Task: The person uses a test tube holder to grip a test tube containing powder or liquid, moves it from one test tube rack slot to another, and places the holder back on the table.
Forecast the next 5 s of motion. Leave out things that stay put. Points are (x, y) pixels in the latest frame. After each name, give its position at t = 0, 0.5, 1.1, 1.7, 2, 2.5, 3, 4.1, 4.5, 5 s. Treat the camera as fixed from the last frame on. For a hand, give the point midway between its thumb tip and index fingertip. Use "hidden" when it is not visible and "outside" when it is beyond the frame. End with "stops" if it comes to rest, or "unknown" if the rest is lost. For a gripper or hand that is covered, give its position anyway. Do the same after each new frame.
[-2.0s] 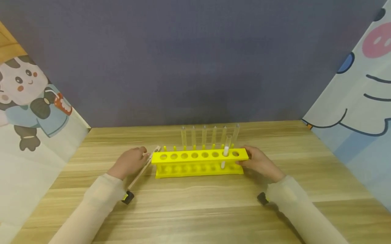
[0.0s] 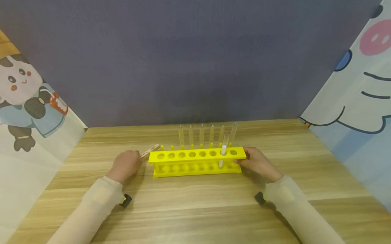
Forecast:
wooden test tube holder: (144, 155) (139, 146) (142, 143) (146, 143) (148, 143) (156, 146) (165, 145) (189, 140) (198, 137) (205, 135)
left hand: (138, 161) (135, 154) (136, 150) (140, 148) (143, 149) (152, 150) (161, 151) (186, 145) (194, 141) (200, 138)

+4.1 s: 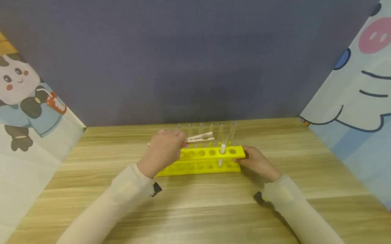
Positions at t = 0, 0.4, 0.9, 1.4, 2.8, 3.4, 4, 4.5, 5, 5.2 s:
wooden test tube holder: (188, 140) (197, 137) (204, 134) (208, 134) (208, 138) (209, 143) (208, 146) stops
left hand: (185, 144) (193, 141) (199, 138) (203, 137) (205, 141) (205, 146) (204, 149) stops

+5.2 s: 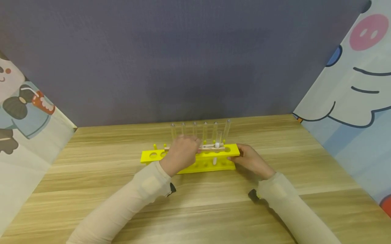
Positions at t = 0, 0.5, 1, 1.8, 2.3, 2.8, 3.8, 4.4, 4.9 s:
wooden test tube holder: (202, 147) (203, 147) (202, 147) (202, 142) (202, 138) (202, 135) (206, 129) (211, 132) (212, 136)
test tube with white powder: (217, 146) (217, 147) (217, 146) (218, 140) (219, 136) (220, 133) (225, 127) (229, 130) (229, 134)
left hand: (199, 150) (199, 150) (200, 150) (200, 145) (200, 141) (199, 138) (204, 132) (210, 135) (211, 138)

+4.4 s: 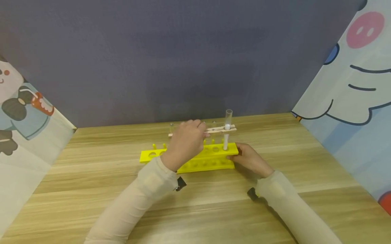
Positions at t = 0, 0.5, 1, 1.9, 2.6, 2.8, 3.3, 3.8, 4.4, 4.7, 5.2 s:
wooden test tube holder: (209, 131) (210, 135) (211, 140) (211, 144) (212, 146) (212, 146) (212, 147) (212, 145) (212, 143) (212, 141) (212, 139)
test tube with white powder: (227, 129) (227, 133) (227, 137) (227, 143) stops
left hand: (208, 134) (209, 137) (210, 142) (211, 146) (211, 149) (211, 149) (211, 149) (211, 148) (211, 144) stops

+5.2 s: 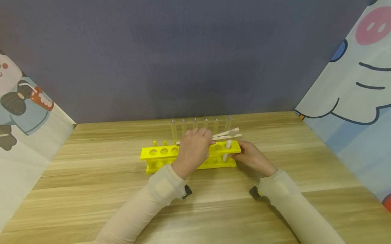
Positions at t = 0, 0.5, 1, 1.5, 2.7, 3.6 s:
wooden test tube holder: (214, 138) (214, 135) (214, 133) (213, 132) (165, 120) (131, 132)
left hand: (213, 141) (212, 137) (211, 136) (211, 135) (164, 122) (129, 137)

